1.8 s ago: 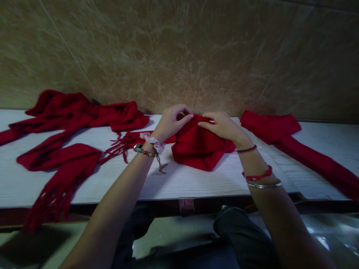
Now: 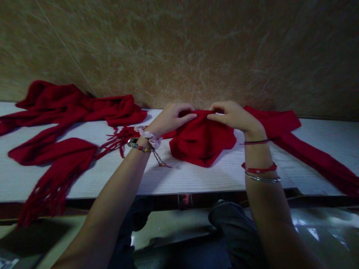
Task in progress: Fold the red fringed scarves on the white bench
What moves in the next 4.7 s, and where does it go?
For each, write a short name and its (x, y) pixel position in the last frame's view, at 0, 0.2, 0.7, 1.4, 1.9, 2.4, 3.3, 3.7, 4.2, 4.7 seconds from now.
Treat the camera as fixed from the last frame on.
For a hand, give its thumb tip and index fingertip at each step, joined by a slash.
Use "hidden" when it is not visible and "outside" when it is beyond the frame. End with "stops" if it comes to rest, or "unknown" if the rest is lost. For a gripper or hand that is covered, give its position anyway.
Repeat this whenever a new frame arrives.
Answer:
red fringed scarf: (201, 137) (200, 137) (200, 138) (199, 140) (203, 135) (194, 143) (200, 144) (197, 150) (196, 150) (201, 146)
left hand: (195, 116)/(195, 119) (195, 113)/(193, 118) (191, 105)/(187, 115) (198, 108)/(194, 115) (200, 118)/(201, 118) (188, 107)/(185, 110) (188, 122)/(187, 123) (194, 120)/(194, 122) (197, 120)/(197, 120) (190, 121)/(188, 120)
right hand: (206, 118)/(207, 120) (213, 108)/(215, 111) (216, 116)/(216, 119) (202, 120)/(197, 119) (214, 88)/(209, 91) (210, 111)/(205, 113) (216, 100)/(213, 100) (197, 124)/(188, 114) (203, 121)/(196, 115) (222, 110)/(220, 108)

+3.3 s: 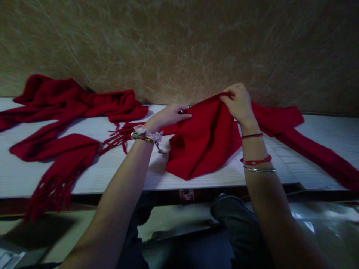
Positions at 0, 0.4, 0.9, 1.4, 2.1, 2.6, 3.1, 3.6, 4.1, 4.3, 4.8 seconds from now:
red fringed scarf: (203, 140) (201, 146) (199, 146) (205, 142) (205, 142) (207, 139) (209, 123) (205, 145) (201, 149) (201, 148) (202, 145)
left hand: (191, 117)/(191, 119) (198, 116)/(198, 117) (201, 116)/(200, 116) (193, 116)/(191, 115) (193, 119)/(192, 118) (197, 118)/(197, 118) (178, 73)/(181, 78) (190, 103)/(191, 106) (193, 106)/(194, 108) (193, 106)/(194, 109) (187, 107)/(191, 103)
right hand: (220, 95)/(217, 95) (201, 119)/(192, 109) (206, 116)/(199, 111) (227, 105)/(224, 103) (213, 99)/(213, 102) (218, 88)/(217, 92) (247, 76)/(240, 72) (211, 109)/(207, 103) (201, 111)/(198, 111) (198, 110)/(197, 111) (204, 100)/(202, 101)

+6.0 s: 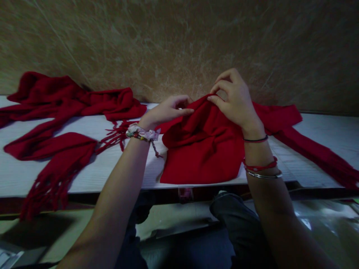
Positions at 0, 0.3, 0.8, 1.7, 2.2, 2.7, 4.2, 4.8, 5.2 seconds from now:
left hand: (193, 111)/(192, 112) (192, 105)/(189, 107) (195, 110)/(194, 109) (198, 115)/(197, 117) (203, 123)/(206, 119) (189, 104)/(191, 103) (198, 116)/(205, 108) (201, 108)/(205, 105) (198, 116)/(197, 112)
right hand: (206, 97)/(207, 97) (213, 84)/(214, 85) (203, 111)/(201, 105) (211, 102)/(211, 106) (224, 86)/(224, 90) (214, 120)/(217, 121) (205, 100)/(202, 101) (204, 103)/(200, 102) (207, 102)/(203, 104)

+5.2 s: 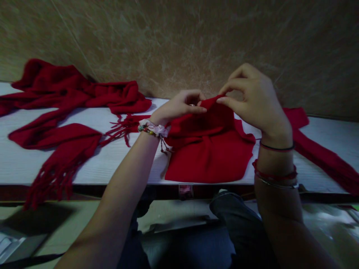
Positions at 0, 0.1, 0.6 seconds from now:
left hand: (207, 113)/(205, 109) (204, 109)/(201, 105) (199, 108)/(195, 103)
right hand: (218, 99)/(214, 100) (221, 97)/(218, 99) (222, 112)/(219, 108)

